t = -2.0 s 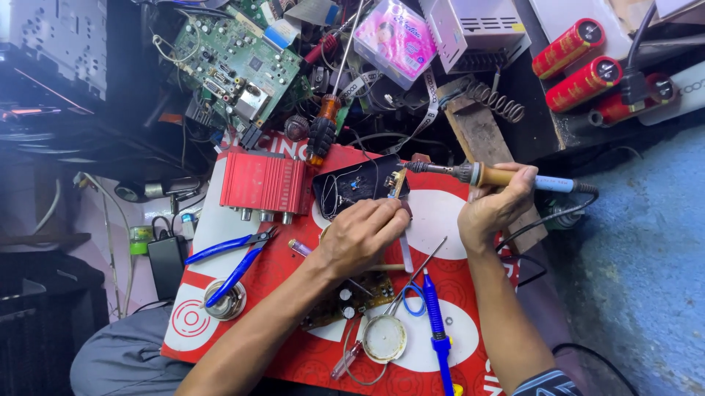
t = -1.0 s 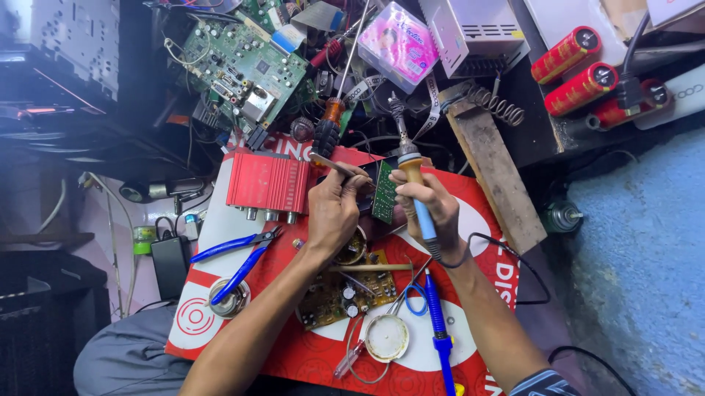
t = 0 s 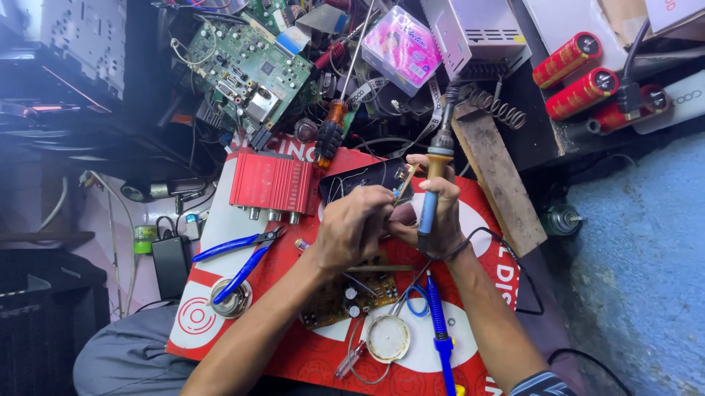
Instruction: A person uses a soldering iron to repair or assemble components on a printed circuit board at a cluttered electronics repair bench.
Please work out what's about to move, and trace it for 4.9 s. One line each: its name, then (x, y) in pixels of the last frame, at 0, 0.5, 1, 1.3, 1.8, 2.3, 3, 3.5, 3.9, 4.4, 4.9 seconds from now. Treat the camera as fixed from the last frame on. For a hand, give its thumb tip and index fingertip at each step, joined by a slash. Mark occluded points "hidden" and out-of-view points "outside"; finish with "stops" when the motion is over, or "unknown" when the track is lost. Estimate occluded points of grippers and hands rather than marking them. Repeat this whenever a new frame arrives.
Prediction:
soldering iron with blue and tan handle: (437, 167) (451, 175) (440, 175) (428, 171) (408, 171) (434, 189) (482, 184) (476, 182) (474, 183) (447, 226) (438, 253)
small green circuit board: (403, 185) (410, 186) (408, 184) (397, 190) (385, 194) stops
metal tweezers: (365, 233) (372, 245) (377, 236) (360, 207) (336, 164) stops
left hand: (393, 209)/(397, 200) (389, 242)/(400, 210) (393, 227)/(404, 204) (382, 191)/(386, 192) (362, 173)/(367, 178) stops
right hand: (382, 213)/(425, 186) (377, 227)/(429, 197) (373, 216)/(420, 195) (373, 215)/(414, 188) (370, 221)/(400, 186) (418, 208)/(420, 198) (509, 175)/(479, 177) (499, 172)/(470, 180) (496, 172)/(468, 178) (427, 207)/(445, 215) (427, 249)/(438, 244)

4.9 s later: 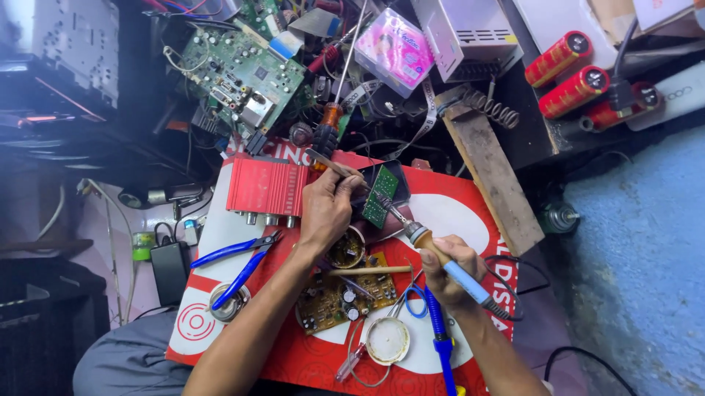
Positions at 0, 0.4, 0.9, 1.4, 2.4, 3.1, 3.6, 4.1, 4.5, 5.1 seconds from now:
soldering iron with blue and tan handle: (435, 253) (433, 249) (428, 250) (428, 231) (395, 172) (409, 177) (421, 178) stops
small green circuit board: (380, 197) (379, 196) (379, 196) (378, 196) (378, 199) (384, 192) (389, 184) (393, 180) stops
metal tweezers: (333, 166) (334, 166) (345, 170) (343, 170) (343, 170) (353, 187) (360, 201) (367, 215) (379, 221) (384, 233)
left hand: (360, 176)/(366, 179) (359, 176)/(366, 180) (363, 178)/(366, 185) (362, 178)/(363, 183) (363, 180)/(366, 183) (372, 187)/(373, 188) (380, 197)/(382, 195) (382, 196)/(386, 191) (395, 210)/(394, 194) (388, 211)/(397, 198)
right hand: (424, 250)/(435, 244) (422, 247)/(433, 242) (417, 248)/(429, 241) (408, 238)/(419, 219) (363, 221)/(387, 182) (359, 216)/(399, 187) (368, 213)/(409, 192) (367, 208)/(415, 190) (374, 206)/(418, 187) (382, 196)/(417, 187)

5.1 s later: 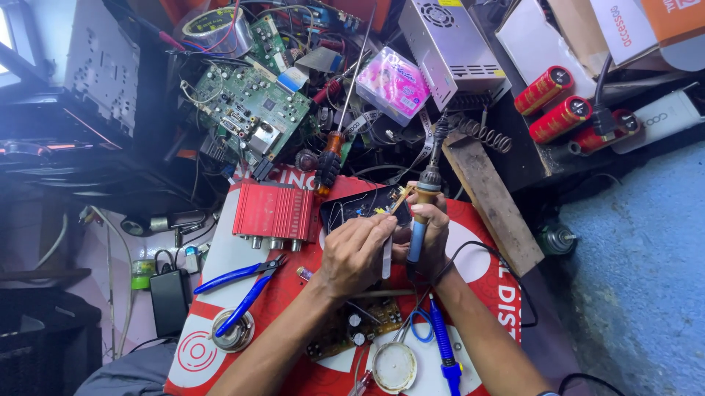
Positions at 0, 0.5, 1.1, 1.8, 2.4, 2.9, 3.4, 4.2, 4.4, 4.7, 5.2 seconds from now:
metal tweezers: (387, 255) (369, 230) (374, 264) (364, 237) (372, 251) (379, 254) (380, 252) (324, 196) (352, 218) (361, 225) (362, 226)
left hand: (390, 233)/(399, 221) (380, 220)/(388, 219) (387, 241)/(394, 226) (383, 227)/(389, 218) (387, 237)/(398, 228) (384, 243)/(399, 226) (384, 236)/(396, 228) (360, 207)/(364, 206) (366, 207)/(371, 208) (381, 224)/(385, 221) (380, 225)/(380, 218)
right hand: (383, 220)/(417, 211) (372, 232)/(418, 211) (381, 221)/(420, 210) (373, 230)/(420, 210) (373, 237)/(423, 212) (378, 233)/(420, 212) (372, 236)/(419, 214) (371, 241)/(420, 217) (370, 240)/(420, 218) (373, 232)/(413, 221) (376, 226)/(410, 218)

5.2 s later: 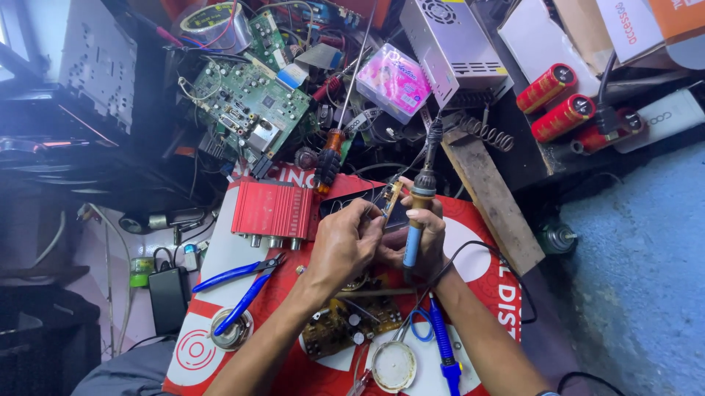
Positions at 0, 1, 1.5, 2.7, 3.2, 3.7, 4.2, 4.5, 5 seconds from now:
metal tweezers: (363, 223) (360, 219) (359, 221) (350, 209) (371, 220) (372, 221) (375, 219) (351, 202) (353, 185)
left hand: (381, 222)/(381, 215) (380, 219)/(380, 217) (377, 219)/(378, 218) (372, 211)/(380, 209) (381, 220)/(391, 214) (381, 222)/(390, 219) (381, 219)/(387, 220) (369, 212)/(375, 207) (369, 204)/(372, 209)
right hand: (377, 223)/(412, 215) (367, 237)/(414, 214) (366, 238)/(412, 213) (365, 237)/(413, 207) (367, 231)/(412, 209) (366, 236)/(409, 213) (363, 237)/(408, 213) (363, 242)/(409, 216) (366, 244)/(418, 215)

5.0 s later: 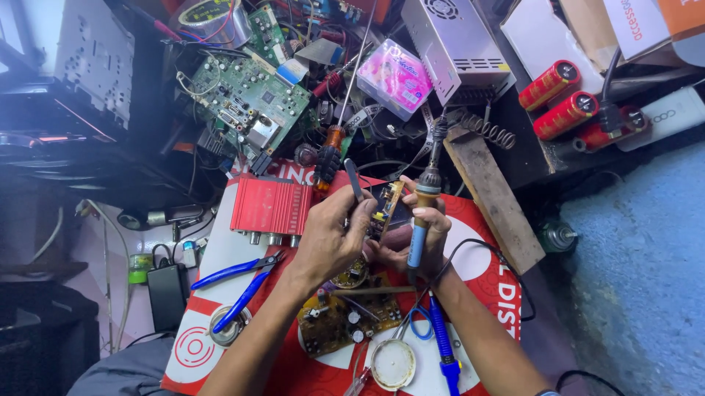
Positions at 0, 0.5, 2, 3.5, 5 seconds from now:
soldering iron with blue and tan handle: (425, 202) (421, 204) (422, 196) (412, 203) (401, 196)
metal tweezers: (355, 183) (375, 190) (356, 193) (388, 220) (339, 175)
left hand: (371, 202)/(374, 206) (372, 213)/(375, 215) (369, 201)/(376, 189) (380, 220)/(390, 211) (361, 190)/(360, 196)
right hand: (367, 241)/(419, 213) (366, 238)/(414, 215) (366, 243)/(416, 207) (364, 238)/(402, 213) (357, 240)/(394, 207)

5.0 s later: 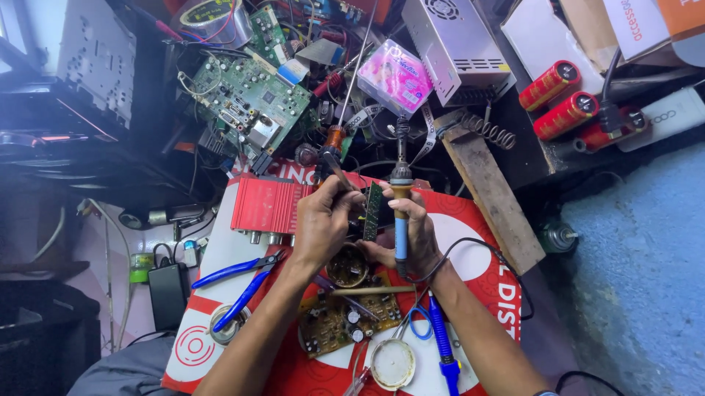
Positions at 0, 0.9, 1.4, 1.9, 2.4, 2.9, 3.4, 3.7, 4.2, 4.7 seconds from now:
soldering iron with blue and tan handle: (401, 196) (462, 209) (461, 212) (457, 212) (448, 233) (431, 274) (440, 264) (429, 274) stops
right hand: (357, 240)/(395, 206) (476, 203)/(456, 198) (480, 202)/(456, 206) (476, 203)/(451, 208) (432, 217)/(444, 221) (411, 264)/(423, 263) (428, 257)/(439, 257) (414, 269)/(428, 270) (416, 270)/(426, 273) (420, 269)/(428, 271)

